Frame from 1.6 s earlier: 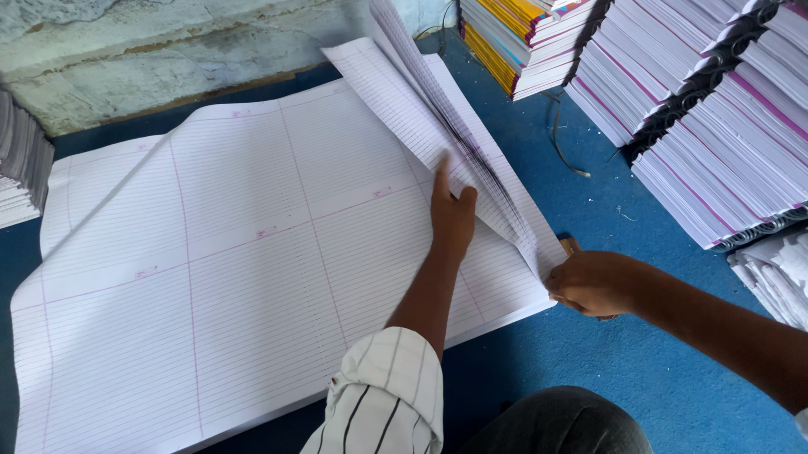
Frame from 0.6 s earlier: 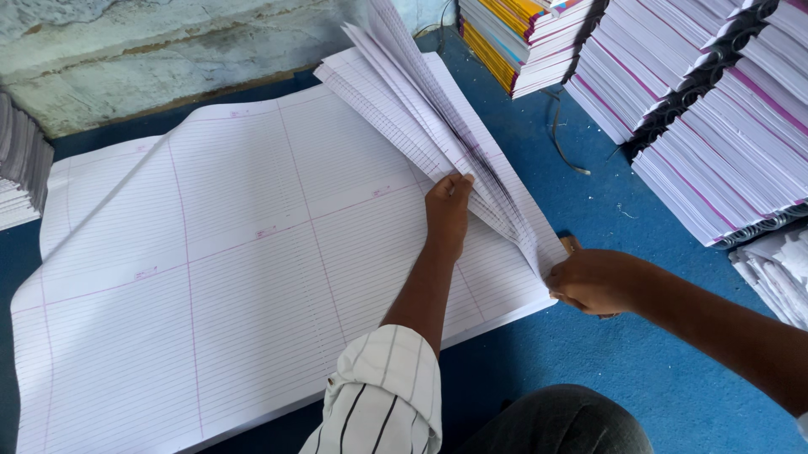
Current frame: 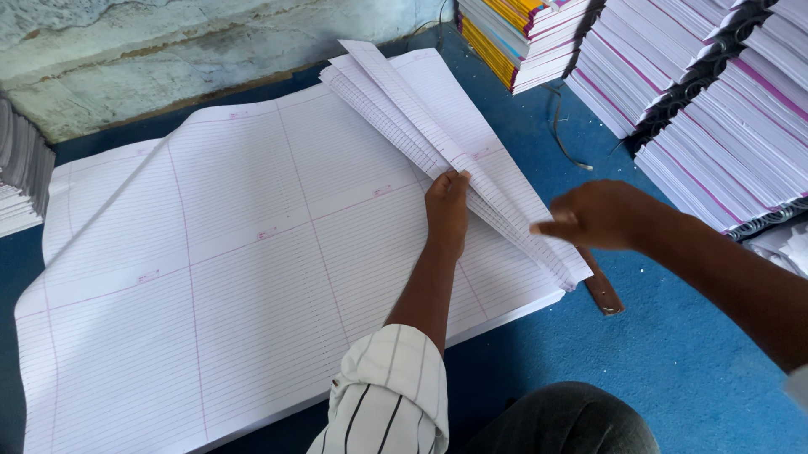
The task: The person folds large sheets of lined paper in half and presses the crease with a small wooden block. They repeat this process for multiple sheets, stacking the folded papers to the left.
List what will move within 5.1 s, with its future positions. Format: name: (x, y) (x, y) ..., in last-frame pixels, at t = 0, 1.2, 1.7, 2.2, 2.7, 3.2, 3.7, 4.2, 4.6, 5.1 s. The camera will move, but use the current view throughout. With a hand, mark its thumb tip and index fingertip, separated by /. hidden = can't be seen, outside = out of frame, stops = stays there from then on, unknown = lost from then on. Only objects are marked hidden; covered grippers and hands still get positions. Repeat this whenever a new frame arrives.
left hand: (466, 172)/(474, 181) (458, 167)/(445, 162) (472, 173)/(465, 165) (470, 212)/(478, 213) (488, 271)/(498, 273) (431, 311)/(461, 317) (290, 354)/(310, 341) (191, 382)/(213, 365) (97, 406)/(120, 384) (18, 426)/(49, 408)
right hand: (535, 232)/(561, 234) (521, 186)/(530, 186) (524, 190)/(530, 190) (541, 209)/(538, 201) (551, 223)/(543, 202) (549, 202)/(536, 192) (540, 212)/(540, 199) (539, 221)/(546, 206) (539, 219)/(544, 207) (536, 216)/(539, 204)

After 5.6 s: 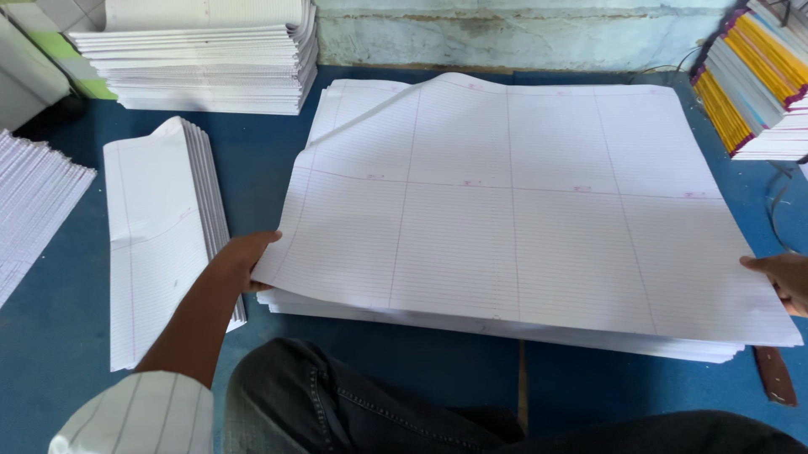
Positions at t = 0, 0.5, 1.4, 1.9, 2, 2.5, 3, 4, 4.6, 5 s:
bunch of large lined paper sheets: (513, 190) (512, 192) (509, 195) (511, 194) (513, 194) (532, 194) (553, 195) (569, 191) (556, 192) (543, 186)
left hand: (276, 233)/(273, 249) (284, 201)/(284, 218) (290, 190)/(292, 204) (292, 191)/(293, 198) (293, 191)/(293, 198) (310, 198)/(307, 203) (331, 197)/(325, 199) (356, 197)/(350, 202) (368, 200)/(366, 216) (366, 199)/(365, 214)
right hand: (742, 263)/(740, 287) (743, 228)/(739, 246) (724, 216)/(720, 231) (718, 220)/(719, 231) (718, 220)/(720, 230) unknown

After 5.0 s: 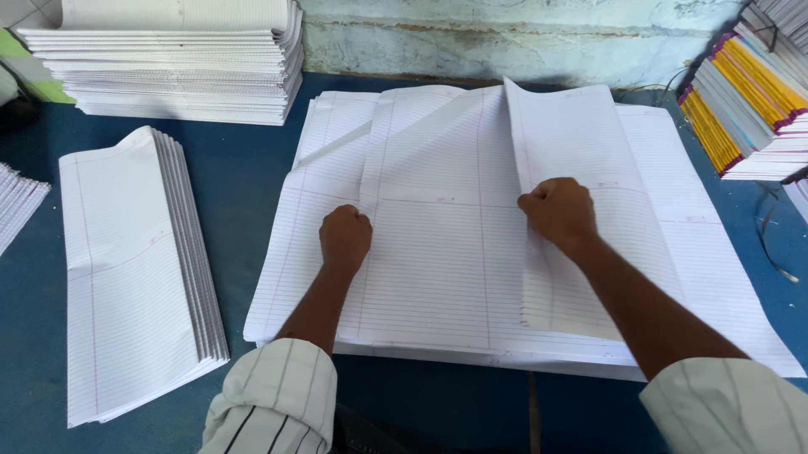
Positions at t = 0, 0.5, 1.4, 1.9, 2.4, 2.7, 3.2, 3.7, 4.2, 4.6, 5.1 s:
bunch of large lined paper sheets: (549, 209) (530, 207) (497, 207) (495, 204) (484, 202) (481, 204) (482, 205) (474, 204) stops
left hand: (361, 217)/(360, 232) (365, 222)/(368, 216) (410, 213)/(387, 225) (384, 215)/(378, 215) (376, 212)/(368, 214) (377, 213)/(368, 211) (373, 212)/(367, 212) (367, 213)/(362, 216) (367, 215)/(351, 195) (369, 216)/(345, 196) (365, 214)/(342, 197)
right hand: (523, 202)/(529, 213) (463, 222)/(469, 234) (398, 226)/(403, 240) (424, 222)/(436, 228) (562, 211)/(580, 197) (567, 220)/(585, 207) (575, 228)/(587, 212) (569, 231)/(581, 211) (568, 229)/(580, 209) (570, 222)/(578, 203) (563, 226)/(574, 204)

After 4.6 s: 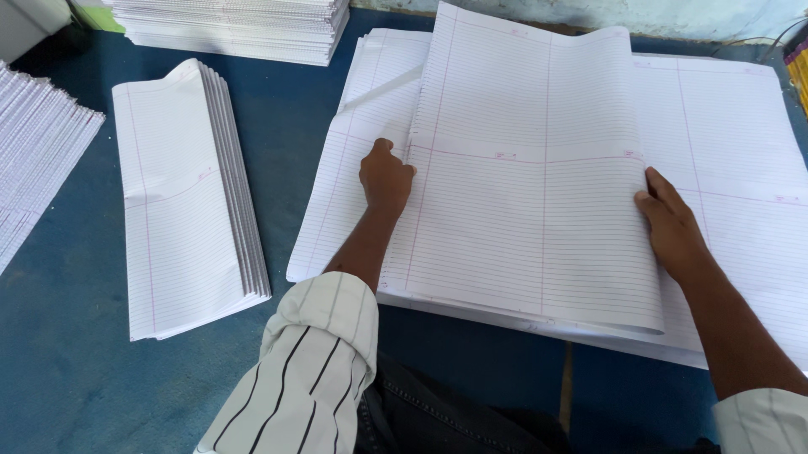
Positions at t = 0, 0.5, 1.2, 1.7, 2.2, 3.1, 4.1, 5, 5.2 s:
bunch of large lined paper sheets: (529, 164) (524, 167) (521, 167) (522, 170) (522, 171) (521, 169) (517, 171) stops
left hand: (412, 169)/(388, 146) (408, 167)/(384, 147) (401, 166)/(388, 148) (415, 172)/(418, 162) (468, 202)/(450, 166) (504, 233)/(488, 174) (492, 232)/(522, 181) stops
right hand: (638, 193)/(650, 173) (630, 197)/(645, 174) (615, 208)/(638, 173) (611, 211)/(636, 177) (611, 213)/(637, 179) (660, 202)/(690, 184) (807, 370)/outside outside outside

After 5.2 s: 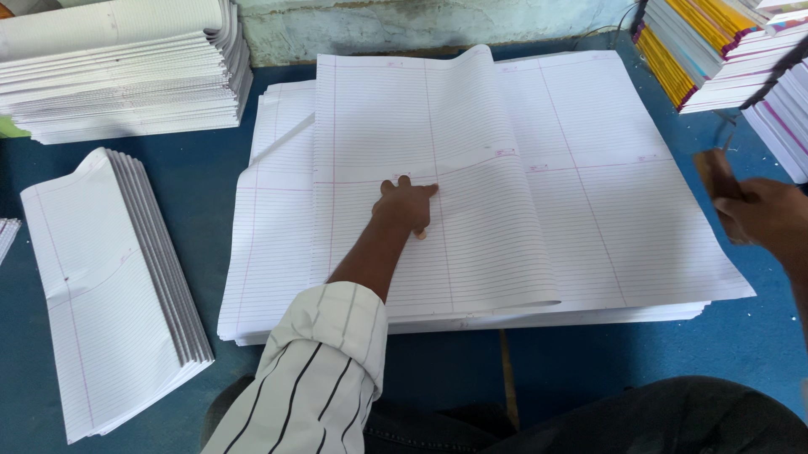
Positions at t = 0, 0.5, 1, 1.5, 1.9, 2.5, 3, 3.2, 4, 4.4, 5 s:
bunch of large lined paper sheets: (425, 178) (426, 178) (428, 178) (428, 177) (427, 178) (429, 180) (431, 184) (431, 184) (430, 194) stops
small flat wooden block: (725, 195) (559, 182) (533, 227) (536, 207) (527, 179) (517, 142) (513, 121) (512, 109) (505, 81) (507, 77) (504, 94)
right hand: (716, 204)/(730, 202) (574, 195)/(560, 166) (543, 234)/(525, 210) (545, 217)/(537, 192) (536, 187)/(530, 164) (527, 151)/(523, 131) (518, 132)/(518, 110) (516, 120)/(516, 99) (506, 93)/(512, 72) (505, 87)/(515, 68) (512, 103)/(512, 85)

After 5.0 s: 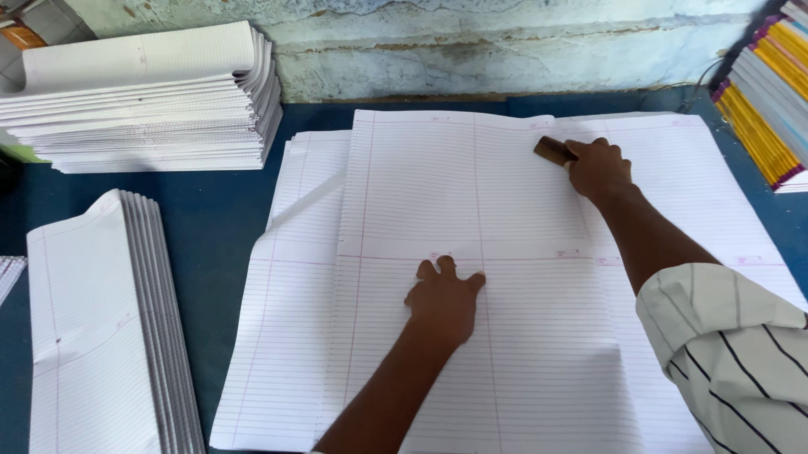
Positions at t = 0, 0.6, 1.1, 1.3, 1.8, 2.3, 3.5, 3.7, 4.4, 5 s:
small flat wooden block: (559, 154) (569, 187) (577, 215) (581, 227) (590, 255) (603, 295) (645, 395) (649, 402) (646, 396) outside
left hand: (458, 314)/(476, 275) (458, 335)/(479, 269) (460, 329)/(472, 271) (459, 321)/(470, 275) (453, 303)/(468, 284) (486, 342)/(469, 290) (493, 347)/(472, 285) stops
right hand: (568, 164)/(568, 143) (580, 197)/(576, 174) (588, 228)/(583, 204) (592, 239)/(587, 215) (601, 268)/(592, 239) (618, 308)/(601, 277) (669, 403)/(626, 370) (674, 409)/(628, 377) (670, 397)/(643, 377) outside

